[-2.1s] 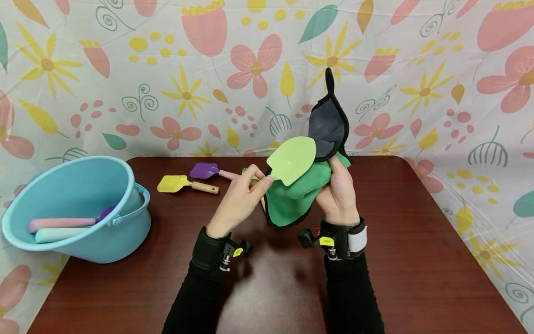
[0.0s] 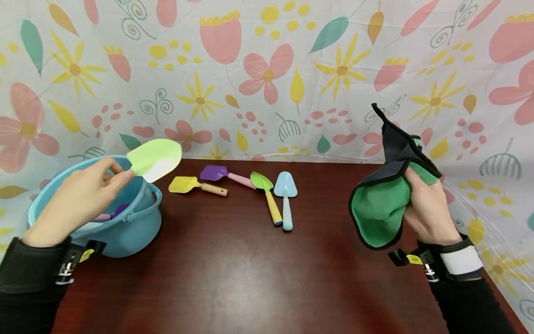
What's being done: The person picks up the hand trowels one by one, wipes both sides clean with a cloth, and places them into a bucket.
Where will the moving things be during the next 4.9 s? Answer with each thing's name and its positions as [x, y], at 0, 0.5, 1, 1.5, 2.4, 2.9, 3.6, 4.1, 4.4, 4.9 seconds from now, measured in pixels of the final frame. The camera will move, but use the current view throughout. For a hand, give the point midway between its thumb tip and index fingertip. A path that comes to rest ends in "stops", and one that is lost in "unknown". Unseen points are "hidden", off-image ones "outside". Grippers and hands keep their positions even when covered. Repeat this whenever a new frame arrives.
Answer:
pale green trowel with wooden handle: hidden [109, 177] [102, 191] [117, 204] hidden hidden [80, 230] stops
green and grey cloth with black trim: hidden hidden hidden [421, 235] [403, 249] [398, 252] [403, 252] [414, 246] [411, 236] [375, 214]
green trowel with yellow handle: [269, 195] [269, 195] [269, 195] [269, 195] [269, 195] [269, 195] [269, 195] [267, 190] [266, 189] [255, 185]

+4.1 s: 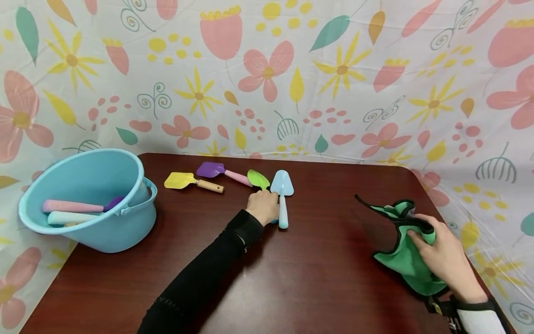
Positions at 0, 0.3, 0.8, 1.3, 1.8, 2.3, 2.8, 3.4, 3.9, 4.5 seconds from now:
green and grey cloth with black trim: [409, 247] [406, 237] [372, 214] [342, 192] [305, 176] [288, 176] [284, 176] [298, 172] [309, 172] [294, 173]
green trowel with yellow handle: [264, 188] [263, 187] [252, 183] [247, 171] [257, 160] [261, 161] [267, 176] [280, 178] [283, 177] [268, 169]
left hand: [284, 202] [281, 201] [261, 184] [254, 177] [262, 168] [265, 172] [275, 182] [287, 188] [286, 190] [274, 180]
right hand: [418, 224] [418, 211] [382, 189] [353, 170] [319, 155] [298, 156] [288, 165] [309, 157] [326, 154] [303, 162]

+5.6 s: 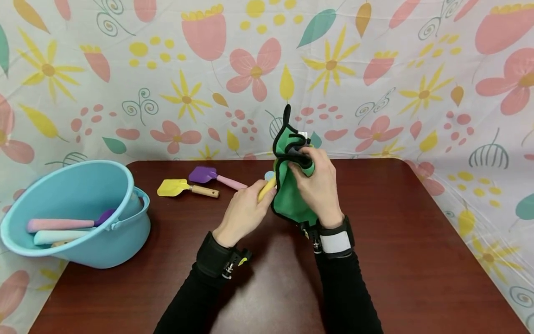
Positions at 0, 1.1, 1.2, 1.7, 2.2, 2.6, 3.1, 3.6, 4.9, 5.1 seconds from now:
green and grey cloth with black trim: [293, 176] [286, 178] [282, 181] [281, 182] [287, 178] [297, 178] [313, 179] [316, 177] [318, 168] [322, 168]
green trowel with yellow handle: [272, 184] [262, 173] [260, 172] [258, 176] [268, 184] [275, 188] [279, 183] [280, 175] [287, 189] [285, 188]
left hand: [282, 190] [270, 182] [268, 181] [268, 181] [279, 190] [284, 198] [281, 197] [279, 195] [280, 206] [277, 206]
right hand: [302, 158] [293, 165] [289, 168] [282, 171] [293, 164] [307, 158] [331, 152] [342, 148] [343, 145] [348, 144]

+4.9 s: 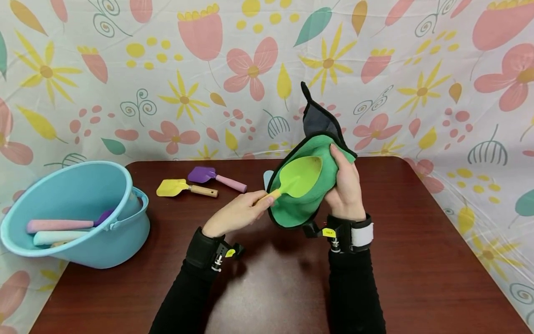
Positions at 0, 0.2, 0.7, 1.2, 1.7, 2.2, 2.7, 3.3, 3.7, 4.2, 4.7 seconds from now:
green and grey cloth with black trim: [315, 167] [320, 167] [319, 167] [303, 171] [291, 180] [302, 173] [319, 167] [295, 175] [288, 179] [292, 180] [310, 170]
green trowel with yellow handle: [285, 187] [283, 187] [279, 183] [271, 171] [273, 170] [279, 182] [278, 186] [265, 170] [267, 170] [276, 174] [281, 188]
left hand: [278, 205] [275, 205] [274, 198] [269, 191] [272, 191] [273, 200] [270, 201] [263, 188] [262, 189] [272, 194] [271, 202]
right hand: [340, 143] [345, 142] [344, 142] [323, 145] [311, 149] [325, 146] [342, 143] [319, 147] [309, 149] [315, 149] [336, 145]

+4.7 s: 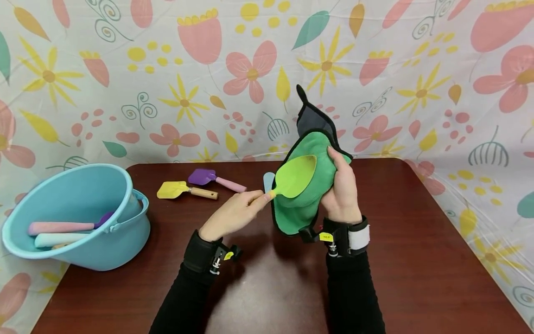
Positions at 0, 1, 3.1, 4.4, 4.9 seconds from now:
green and grey cloth with black trim: [309, 172] [351, 178] hidden [403, 247] [409, 244]
green trowel with yellow handle: [279, 189] [181, 184] [90, 222] hidden [73, 234]
left hand: [270, 203] [178, 196] [76, 227] [129, 197] [189, 199]
right hand: [334, 146] [370, 145] unknown

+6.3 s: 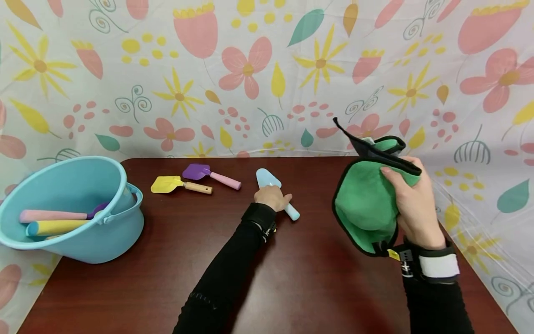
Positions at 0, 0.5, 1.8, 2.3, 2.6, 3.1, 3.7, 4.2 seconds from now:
green and grey cloth with black trim: [373, 195] [335, 185] [267, 164] [259, 168] [263, 169] [279, 163] [290, 166] [264, 170]
light blue trowel: [276, 192] [273, 192] [247, 171] [244, 172] [248, 172] [251, 169] [250, 168] [244, 166]
left hand: [291, 197] [279, 201] [256, 177] [254, 176] [255, 177] [255, 177] [254, 176] [250, 173]
right hand: [396, 164] [356, 154] [273, 158] [263, 168] [269, 167] [286, 158] [298, 150] [271, 166]

